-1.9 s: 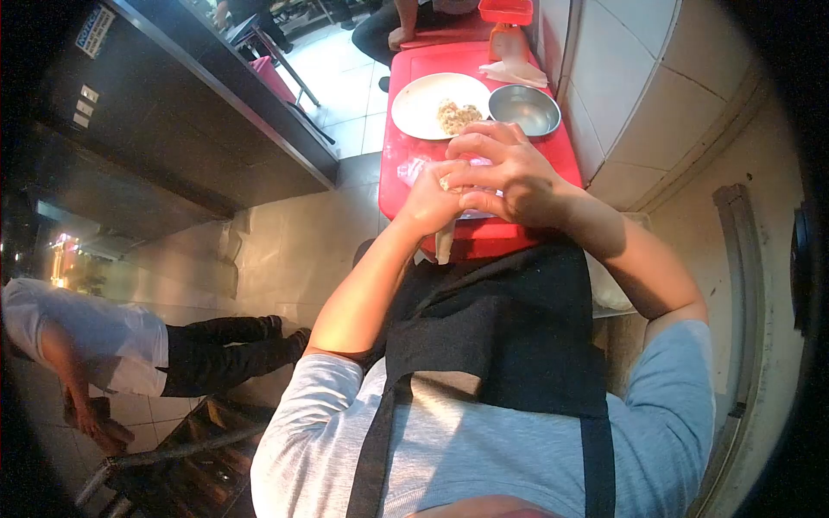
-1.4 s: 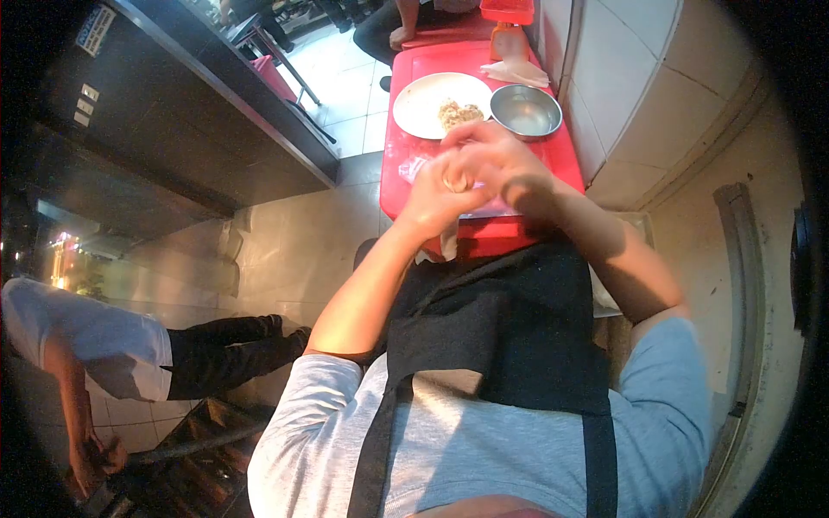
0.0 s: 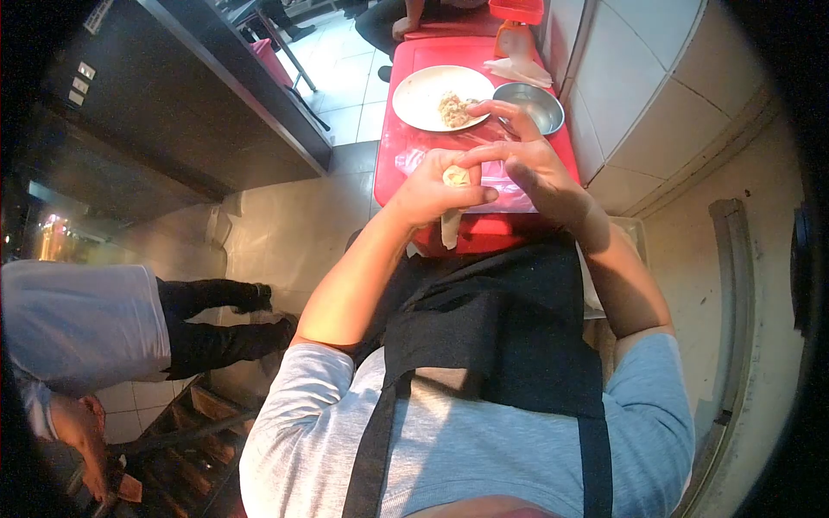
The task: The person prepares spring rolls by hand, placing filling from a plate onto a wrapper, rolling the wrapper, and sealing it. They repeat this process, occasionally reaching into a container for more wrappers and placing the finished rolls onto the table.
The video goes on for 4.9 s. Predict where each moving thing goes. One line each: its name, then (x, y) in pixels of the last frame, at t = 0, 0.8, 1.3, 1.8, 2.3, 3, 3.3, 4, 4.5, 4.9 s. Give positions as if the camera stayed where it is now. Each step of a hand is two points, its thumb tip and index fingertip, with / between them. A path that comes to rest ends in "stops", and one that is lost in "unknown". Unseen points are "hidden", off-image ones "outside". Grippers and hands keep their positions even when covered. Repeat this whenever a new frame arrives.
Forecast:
finished spring roll: (451, 220) (447, 234) (452, 237) (469, 145) (462, 134) (467, 153) (475, 150) (476, 151) (483, 154) (469, 152)
left hand: (490, 196)/(477, 192) (496, 206)/(495, 208) (490, 204)/(482, 204) (487, 265)/(505, 233) (481, 137)/(482, 140) (487, 153)/(485, 139) (488, 149)/(486, 137) (499, 157)/(497, 138) (505, 165)/(505, 150) (497, 161)/(492, 158)
right hand: (508, 170)/(468, 162) (472, 203)/(461, 186) (465, 206)/(457, 172) (468, 162)/(457, 170) (472, 188)/(467, 147) (458, 147)/(457, 142) (464, 151)/(460, 147) (474, 142)/(471, 137) (479, 149)/(481, 145) (485, 165)/(470, 152)

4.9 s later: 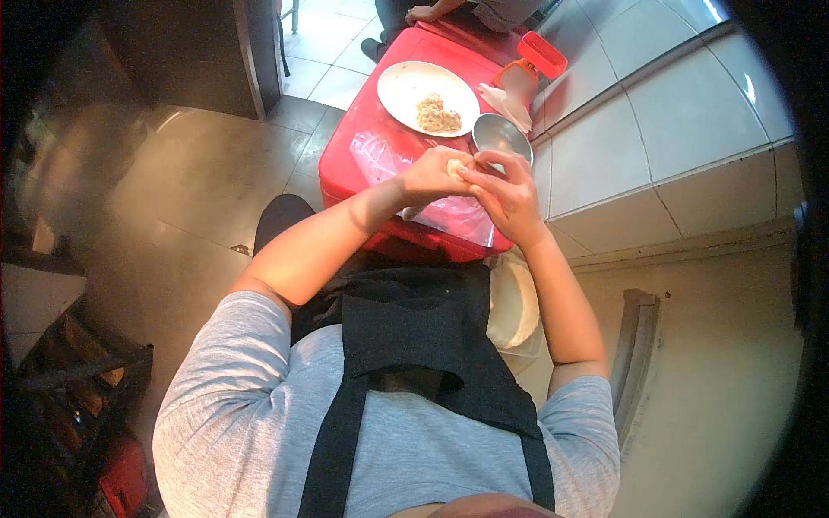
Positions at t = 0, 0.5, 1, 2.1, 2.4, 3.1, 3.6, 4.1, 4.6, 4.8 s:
finished spring roll: (455, 170) (428, 211) (431, 186) (445, 167) (470, 201) (488, 191) stops
thin round spring roll wrapper: hidden hidden hidden hidden hidden (540, 309) (524, 304) (515, 305) (610, 291) (569, 240)
left hand: (479, 191)/(473, 185) (494, 201)/(486, 200) (444, 123)/(433, 135) (487, 160)/(485, 144) (465, 159)/(458, 150) (363, 208)/(374, 190) (348, 221)/(357, 204) (357, 230)/(369, 213) (411, 211)/(417, 180) (439, 185)/(444, 191)
right hand: (472, 192)/(465, 175) (464, 205)/(469, 178) (418, 210)/(430, 200) (457, 237)/(476, 211) (467, 212)/(476, 194) (537, 281)/(542, 275) (495, 317)/(507, 306) (521, 307)/(519, 305) (631, 279)/(626, 270) (612, 229)/(609, 213)

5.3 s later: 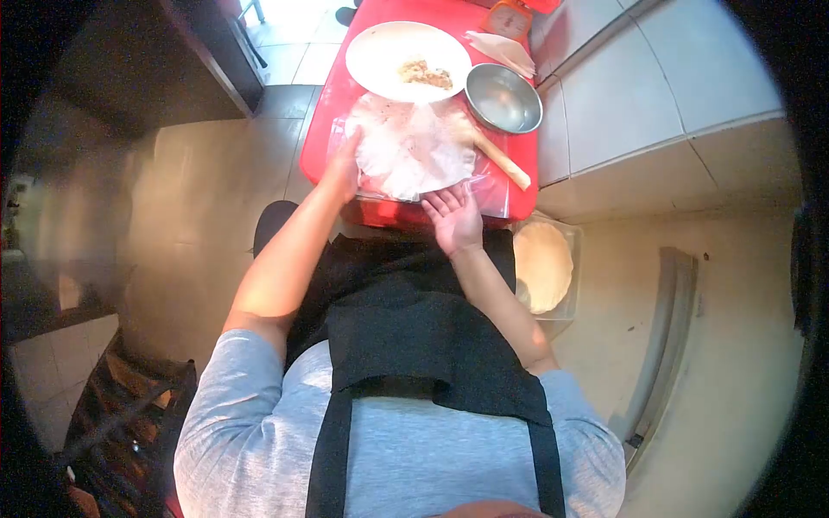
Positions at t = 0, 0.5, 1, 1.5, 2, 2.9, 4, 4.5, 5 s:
handful of minced filling: hidden hidden (407, 71) (422, 76) (404, 129) (411, 169) (388, 165) (371, 158) (364, 160)
left hand: (361, 126)/(369, 121) (350, 155)/(354, 132) (350, 151)/(348, 132) (348, 151)/(344, 137) (342, 148)/(339, 137) (404, 182)/(405, 156) (376, 172)/(382, 151) (362, 162)/(369, 147) (349, 160)/(353, 150)
right hand: (468, 182)/(448, 179) (466, 190)/(467, 181) (438, 88)/(448, 72) (414, 73)/(418, 64) (410, 139)/(415, 122) (416, 184)/(416, 155) (395, 172)/(395, 156) (381, 166)/(384, 155) (369, 162)/(371, 153)

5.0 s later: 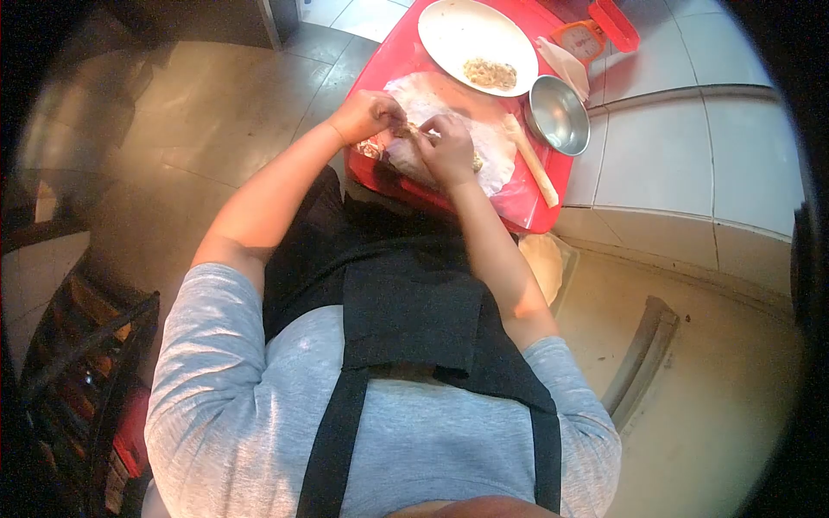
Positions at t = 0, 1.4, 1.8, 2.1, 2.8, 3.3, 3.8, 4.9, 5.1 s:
handful of minced filling: (412, 132) (476, 164) (481, 169) (488, 172) (461, 155) (451, 151) (433, 138) (417, 130) (414, 131)
left hand: (394, 126)/(402, 117) (470, 170)/(480, 158) (480, 173)/(496, 162) (484, 176)/(500, 166) (453, 157)/(457, 150) (443, 153)/(451, 141) (426, 143)/(438, 124) (405, 129)/(416, 115) (404, 136)/(423, 113)
right hand: (415, 136)/(420, 127) (495, 182)/(499, 168) (491, 182)/(494, 168) (496, 187)/(500, 169) (476, 163)/(480, 157) (454, 163)/(459, 148) (437, 149)/(444, 140) (425, 131)/(431, 127) (419, 142)/(425, 130)

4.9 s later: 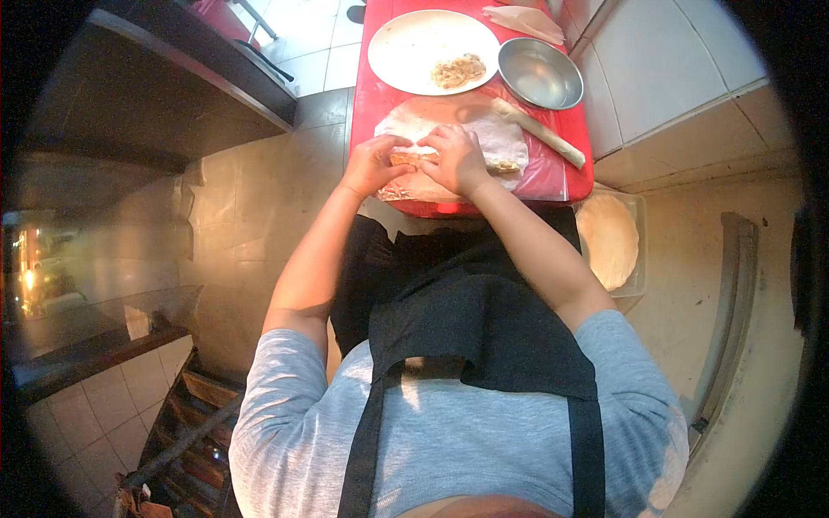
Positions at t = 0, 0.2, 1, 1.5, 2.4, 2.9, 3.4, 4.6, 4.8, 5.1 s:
thin round spring roll wrapper: (440, 136) (440, 136) (440, 136) (440, 136) (447, 150) (456, 152) (463, 139) stops
handful of minced filling: (417, 159) (417, 160) (463, 162) (482, 166) (457, 165) (457, 165) (462, 160) hidden hidden hidden
left hand: (406, 164)/(407, 147) (409, 170)/(413, 142) (455, 168)/(466, 141) (479, 170)/(493, 138) (426, 212)/(433, 172) (429, 214)/(443, 179) (441, 191)/(444, 159) (431, 165)/(425, 157) (427, 163)/(421, 156) (450, 159)/(447, 148)
right hand: (421, 158)/(424, 152) (424, 169)/(425, 155) (476, 174)/(477, 158) (507, 173)/(508, 152) (487, 182)/(493, 176) (485, 195)/(490, 191) (492, 165)/(497, 162) (498, 169)/(501, 164) (499, 166)/(502, 161) (482, 150)/(486, 140)

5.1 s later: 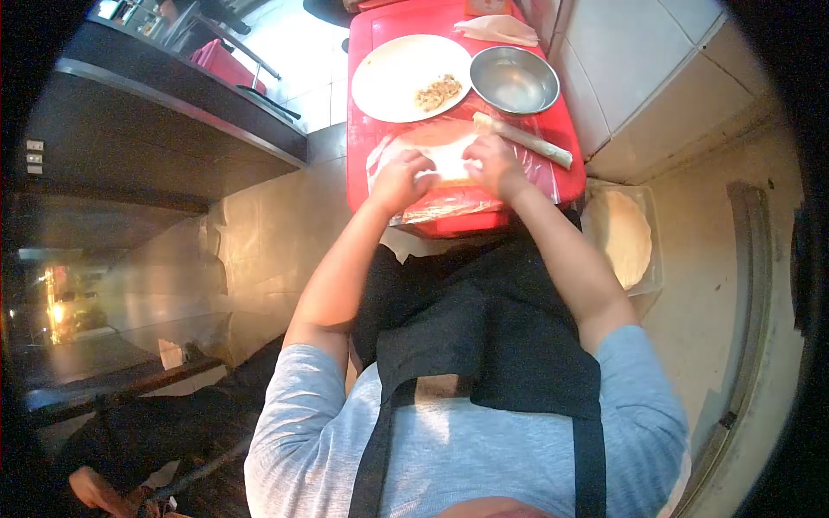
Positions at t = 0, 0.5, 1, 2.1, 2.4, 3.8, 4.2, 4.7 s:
thin round spring roll wrapper: (446, 159) (434, 161) (445, 162) (442, 165) (446, 160) (445, 167) (439, 170) (435, 175)
left hand: (435, 180)/(430, 170) (406, 151)/(430, 142) (404, 155)/(427, 144) (424, 156)/(448, 149) (425, 157)/(450, 149) (433, 157)/(446, 142) (451, 201)/(448, 186) (436, 202)/(436, 193)
right hand: (465, 167)/(467, 156) (447, 195)/(444, 180) (409, 197)/(403, 188) (449, 195)/(443, 183) (437, 200)/(431, 187) (497, 191)/(482, 164) (463, 199)/(463, 184) (469, 199)/(464, 183)

